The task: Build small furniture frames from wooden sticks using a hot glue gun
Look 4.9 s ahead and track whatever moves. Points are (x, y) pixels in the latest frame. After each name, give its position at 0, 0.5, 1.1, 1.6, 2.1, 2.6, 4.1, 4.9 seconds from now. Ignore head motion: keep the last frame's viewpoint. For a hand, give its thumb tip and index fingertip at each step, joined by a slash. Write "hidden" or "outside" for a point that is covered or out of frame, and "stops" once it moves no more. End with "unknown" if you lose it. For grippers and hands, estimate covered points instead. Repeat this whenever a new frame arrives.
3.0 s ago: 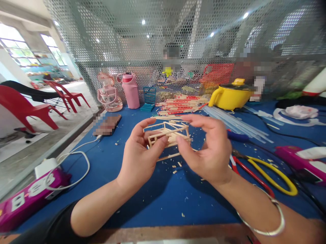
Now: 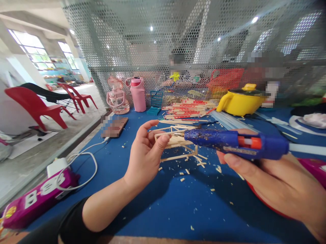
wooden stick furniture frame: (176, 142) (176, 143) (177, 142) (176, 143) (177, 141) (176, 141) (167, 141) (170, 144)
blue hot glue gun: (237, 143) (235, 142) (237, 128) (227, 139) stops
left hand: (168, 132)/(158, 122) (168, 132)/(158, 122) (169, 131)/(159, 122) (168, 132)/(158, 122) (166, 130)/(158, 122) (163, 130)/(159, 126) (167, 153)/(164, 153) (155, 132)/(153, 125)
right hand: (224, 157)/(212, 142) (222, 155)/(214, 130) (243, 133)/(244, 120) (220, 159)/(215, 163) (185, 171)/(180, 174) (187, 175)/(182, 177) (183, 156)/(184, 157) (201, 150)/(188, 138)

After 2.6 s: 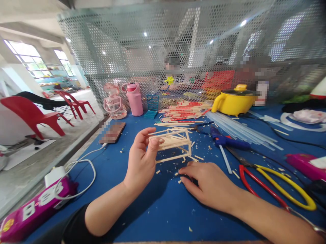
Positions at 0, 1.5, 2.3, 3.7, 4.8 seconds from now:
wooden stick furniture frame: (171, 144) (164, 144) (166, 147) (164, 143) (164, 144)
left hand: (157, 135)/(155, 131) (163, 156)/(161, 156) (151, 136)/(149, 130) (165, 160)/(163, 152) (154, 150)/(152, 152)
right hand: (184, 177)/(179, 179) (179, 158)/(181, 159) (196, 151)/(183, 140) (178, 157)/(170, 147) (179, 172)/(177, 176)

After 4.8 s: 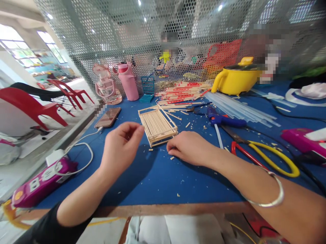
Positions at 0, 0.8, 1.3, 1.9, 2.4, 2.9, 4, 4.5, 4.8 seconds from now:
small cut wooden stick piece: hidden hidden hidden (164, 139) (166, 146) (167, 142) (164, 146) (162, 144) (161, 143)
left hand: (144, 128)/(143, 132) (161, 153)/(159, 159) (156, 153)/(155, 156) (159, 130)/(156, 138) (168, 143)/(167, 157) (155, 134)/(150, 119) (157, 142)/(161, 124) (162, 148)/(169, 145) (160, 147)/(168, 147)
right hand: (172, 149)/(170, 153) (180, 145)/(178, 145) (172, 157)/(174, 158) (166, 144)/(165, 145) (168, 144)/(167, 150) (169, 140)/(172, 141) (163, 146)/(165, 147) (164, 150)/(164, 151) (165, 153)/(165, 150)

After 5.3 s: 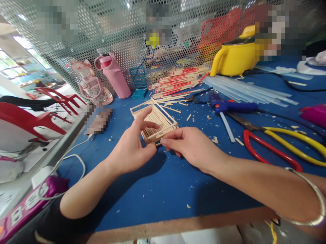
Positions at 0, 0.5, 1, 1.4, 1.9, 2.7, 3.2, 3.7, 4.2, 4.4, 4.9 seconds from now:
left hand: (153, 144)/(152, 108) (156, 143)/(156, 110) (158, 141)/(155, 110) (160, 140)/(153, 108) (160, 140)/(153, 108) (160, 140)/(153, 108) (159, 140)/(153, 109) (159, 141)/(155, 109) (160, 140)/(155, 110) stops
right hand: (161, 140)/(163, 147) (162, 136)/(161, 141) (162, 136)/(162, 141) (163, 136)/(162, 142) stops

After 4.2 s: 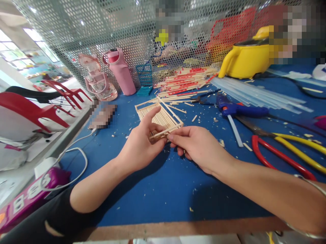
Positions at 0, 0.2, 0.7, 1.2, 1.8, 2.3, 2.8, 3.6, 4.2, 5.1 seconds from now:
left hand: (164, 140)/(162, 109) (164, 140)/(162, 109) (166, 139)/(160, 107) (165, 139)/(160, 108) (165, 139)/(160, 108) (166, 138)/(159, 108) (166, 138)/(157, 108) (166, 137)/(155, 108) (167, 137)/(156, 109) (167, 136)/(156, 106)
right hand: (168, 136)/(169, 143) (167, 136)/(167, 141) (167, 135)/(168, 143) (168, 136)/(168, 143) (168, 136)/(167, 142) (168, 133)/(168, 142) (167, 134)/(168, 143) (170, 135)/(167, 128) (171, 132)/(168, 131) (170, 128)/(166, 129)

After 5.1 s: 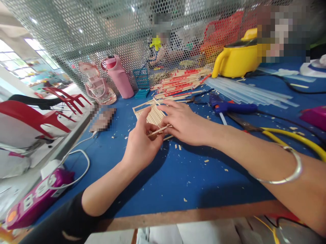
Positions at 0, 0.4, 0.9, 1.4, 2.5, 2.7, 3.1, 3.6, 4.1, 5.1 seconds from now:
blue hot glue gun: (225, 106) (225, 106) (225, 106) (225, 106) (225, 106) (219, 102) (222, 106) (226, 107) (202, 152) (198, 150)
right hand: (165, 127)/(162, 128) (165, 131)/(163, 130) (165, 133)/(162, 132) (164, 133)/(162, 131) (202, 102)/(203, 100) (221, 103)/(220, 100) (235, 115)/(230, 109) (222, 116)/(216, 105) (205, 154)/(196, 145) (201, 153)/(194, 146)

